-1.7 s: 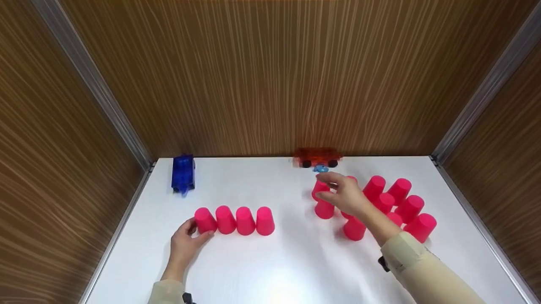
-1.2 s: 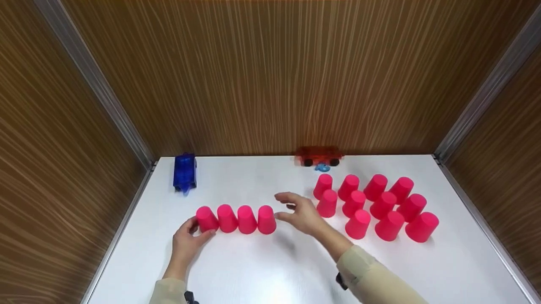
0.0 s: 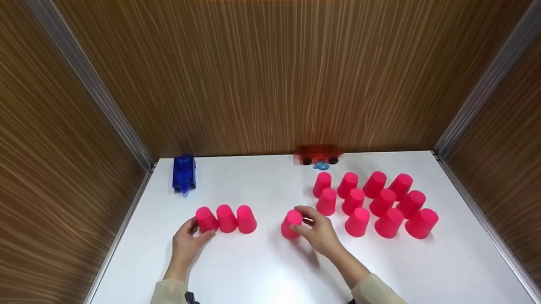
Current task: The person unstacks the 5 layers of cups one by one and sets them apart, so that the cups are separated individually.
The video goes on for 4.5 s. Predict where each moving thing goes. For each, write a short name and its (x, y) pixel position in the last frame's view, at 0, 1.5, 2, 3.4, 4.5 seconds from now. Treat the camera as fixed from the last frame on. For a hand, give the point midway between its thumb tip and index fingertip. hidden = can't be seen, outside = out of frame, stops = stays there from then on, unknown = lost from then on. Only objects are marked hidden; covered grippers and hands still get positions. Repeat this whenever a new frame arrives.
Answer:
pink plastic cup: (292, 225) (330, 221) stops
pink plastic cup: (246, 220) (246, 220) (246, 220) (246, 220) (279, 192)
right hand: (297, 214) (337, 211) (337, 211) (246, 206) (279, 183)

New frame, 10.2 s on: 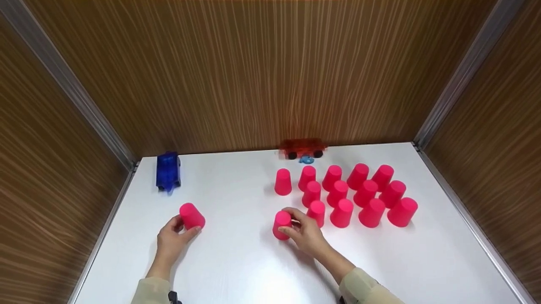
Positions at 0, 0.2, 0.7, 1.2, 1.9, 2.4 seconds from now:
pink plastic cup: (192, 216) (193, 214) (197, 209) (237, 194) (259, 194) (262, 193)
left hand: (196, 219) (199, 217) (200, 209) (241, 194) (264, 193) (267, 193)

